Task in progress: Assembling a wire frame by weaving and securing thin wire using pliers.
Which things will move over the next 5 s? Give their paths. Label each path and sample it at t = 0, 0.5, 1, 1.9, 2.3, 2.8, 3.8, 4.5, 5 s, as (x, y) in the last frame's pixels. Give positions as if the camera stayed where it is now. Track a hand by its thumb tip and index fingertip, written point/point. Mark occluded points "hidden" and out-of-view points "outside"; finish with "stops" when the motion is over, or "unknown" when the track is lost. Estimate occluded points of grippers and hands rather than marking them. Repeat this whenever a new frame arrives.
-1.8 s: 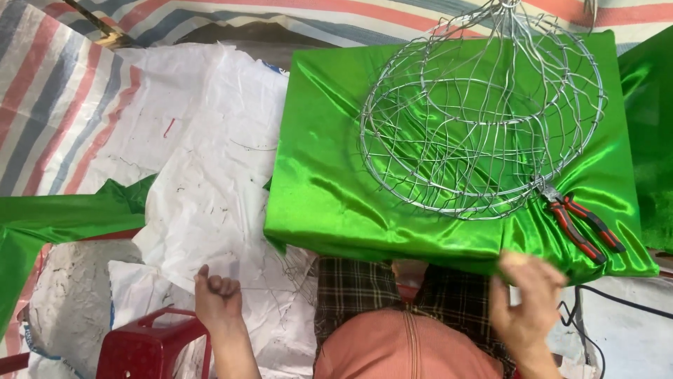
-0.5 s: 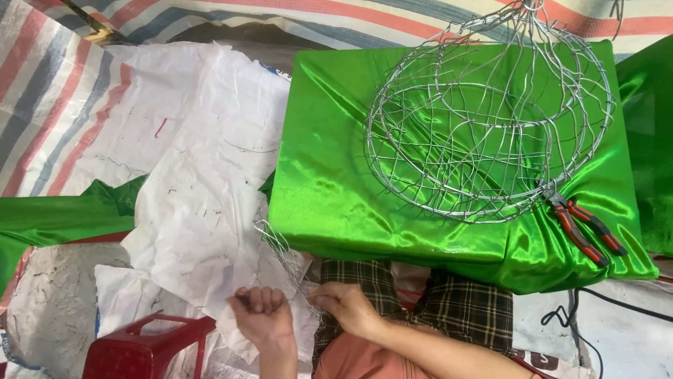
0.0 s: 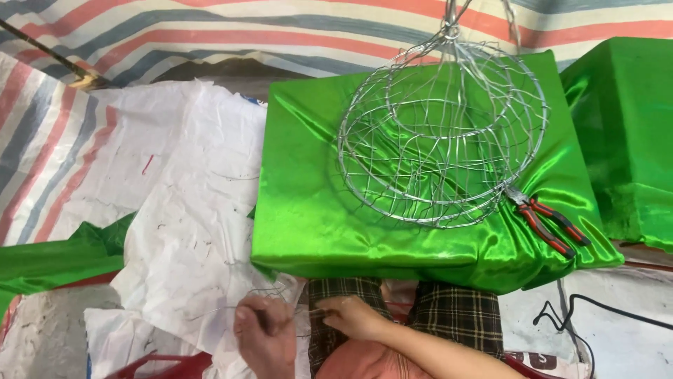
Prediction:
thin wire piece: (276, 299) (360, 297) (379, 261) (359, 301) (386, 274) (427, 265) (415, 244) (472, 251) (469, 218)
left hand: (242, 311)/(267, 315) (319, 262)/(348, 278) (350, 212)/(378, 210) (289, 251)/(343, 286) (405, 287)/(434, 309) (394, 220)/(416, 238) (388, 199)/(409, 215) (466, 201)/(482, 202) (457, 208)/(478, 214)
right hand: (327, 320)/(316, 304) (402, 325)/(392, 303) (430, 330)/(420, 334) (422, 351)/(414, 363) (436, 330)/(421, 336) (537, 241)/(552, 232) (535, 240)/(544, 234) (474, 270)/(450, 270) (497, 244)/(487, 234)

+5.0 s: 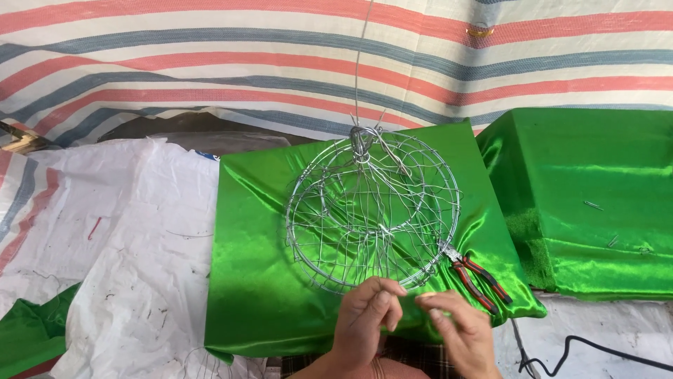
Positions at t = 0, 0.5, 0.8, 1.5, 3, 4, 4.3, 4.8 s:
red and black pliers: (471, 274) (471, 274) (464, 266) (514, 261) (430, 327) (413, 345) (417, 343) (420, 347)
thin wire piece: (402, 295) (384, 319) (371, 320) (369, 314) (369, 320) (376, 325) (377, 325) (379, 336)
left hand: (387, 293)/(405, 298) (386, 298)/(402, 302) (375, 300)/(391, 306) (371, 303)/(385, 311) (367, 327)/(377, 327) (385, 320)/(387, 327) (385, 320)/(387, 331) (380, 326)/(379, 347)
right hand: (431, 312)/(421, 303) (394, 334)/(386, 329) (466, 271)/(475, 266) (516, 277)/(520, 285) (442, 353)/(417, 342) outside/(402, 378) (417, 369)/(405, 359) (416, 374)/(406, 360)

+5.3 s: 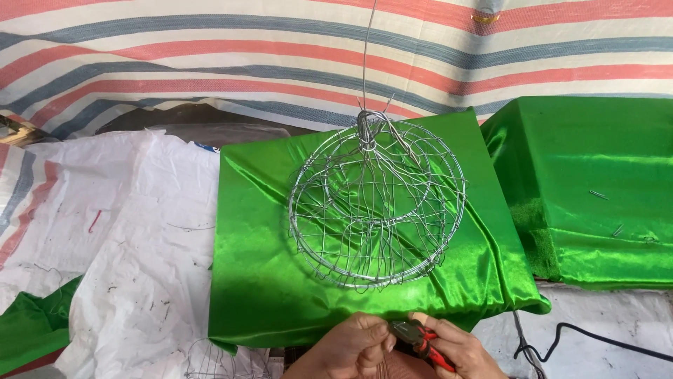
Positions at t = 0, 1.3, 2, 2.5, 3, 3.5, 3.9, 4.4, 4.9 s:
thin wire piece: (384, 339) (384, 330) (381, 328) (381, 323) (377, 323) (374, 320) (376, 317) (384, 324) (381, 327)
left hand: (388, 326)/(385, 349) (387, 334)/(396, 342) (390, 335)/(401, 332) (372, 329)/(381, 326) (376, 329)/(386, 327) (369, 326)/(375, 319) (376, 329)/(382, 314) (377, 337)/(390, 334) (372, 336)/(383, 344)
right hand: (425, 357)/(414, 344) (428, 374)/(407, 341) (434, 374)/(428, 369) outside/(420, 364) (417, 373)/(409, 362) (419, 371)/(411, 345) (423, 364)/(412, 351) (428, 374)/(416, 365) (420, 378)/(413, 358)

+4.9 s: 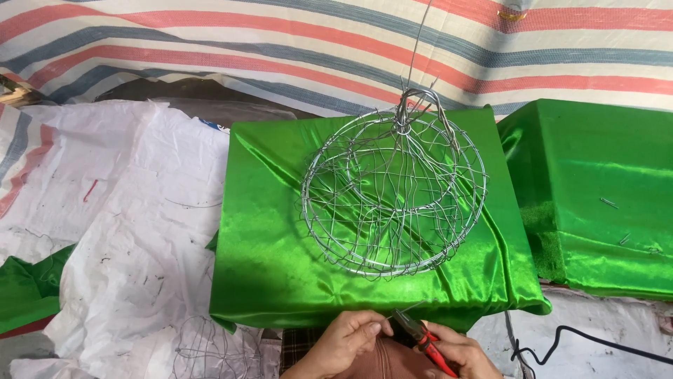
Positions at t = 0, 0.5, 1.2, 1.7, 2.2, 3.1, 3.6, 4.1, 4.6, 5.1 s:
red and black pliers: (426, 339) (433, 346) (421, 344) (432, 341) (448, 330) (424, 353) (393, 361) (395, 351) (398, 363) (395, 369)
thin wire piece: (388, 318) (393, 327) (397, 317) (405, 320) (410, 308) (383, 327) (353, 321) (354, 320) (338, 322) (352, 336)
left hand: (380, 326)/(390, 334) (386, 338)/(391, 350) (382, 329)/(390, 338) (387, 333)/(389, 345) (381, 335)/(391, 329) (349, 319)/(368, 327) (317, 314)/(313, 309) (360, 378)/(365, 372) (336, 328)/(343, 316) (348, 346)/(353, 331)
right hand: (424, 371)/(417, 350) (436, 373)/(427, 358) (419, 375)/(411, 354) (434, 352)/(428, 345) (450, 351)/(440, 333) outside/(405, 360) outside/(376, 371) (391, 373)/(383, 355) outside/(381, 372) outside

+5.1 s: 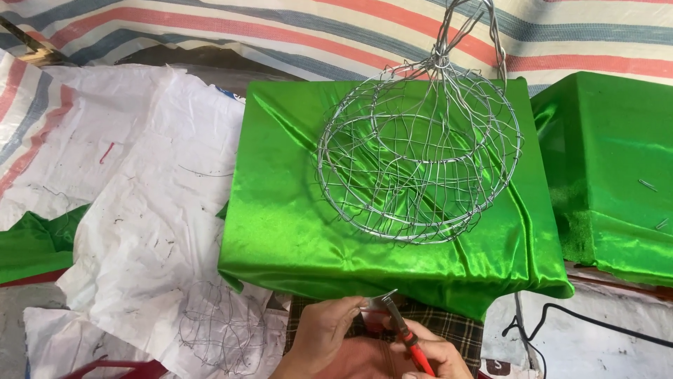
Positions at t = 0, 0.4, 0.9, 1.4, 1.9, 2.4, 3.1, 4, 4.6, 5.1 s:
thin wire piece: (364, 302) (364, 302) (369, 306) (370, 304) (372, 302) (372, 304) (369, 313) (371, 306) (381, 306) (372, 304)
left hand: (358, 313)/(365, 298) (356, 310)/(363, 298) (370, 310)/(383, 302) (369, 310)/(378, 300) (369, 302)/(375, 292) (366, 307)/(379, 300) (357, 314)/(371, 310) (370, 309)/(376, 300) (374, 311)/(385, 309) (368, 309)/(378, 314)
right hand: (401, 376)/(388, 347) (401, 376)/(389, 357) (400, 378)/(392, 370) (402, 364)/(396, 357) outside/(392, 373) (403, 367)/(396, 366) (430, 354)/(420, 341) outside/(398, 367) outside outside

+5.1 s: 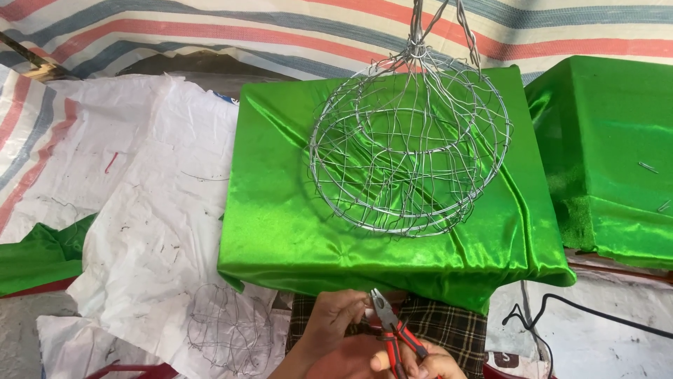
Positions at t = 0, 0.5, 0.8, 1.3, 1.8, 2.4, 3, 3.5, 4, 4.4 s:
red and black pliers: (395, 331) (413, 326) (407, 325) (405, 323) (410, 319) (410, 319) (409, 330) (407, 330) (407, 325) (410, 325)
left hand: (364, 302)/(374, 307) (370, 303)/(380, 299) (371, 299)/(381, 293) (366, 298)/(374, 289) (362, 298)/(372, 292) (377, 303)/(381, 294) (378, 308)/(383, 315) (374, 302)/(375, 303) (371, 299)/(377, 297) (375, 309)/(381, 316)
right hand: (418, 376)/(416, 373) (416, 370)/(407, 361) (405, 377)/(395, 361) (403, 358)/(392, 355) (408, 351)/(394, 322) (414, 344)/(401, 328) (407, 350)/(398, 337) (404, 360)/(393, 355) (404, 361)/(393, 334) (405, 360)/(395, 335)

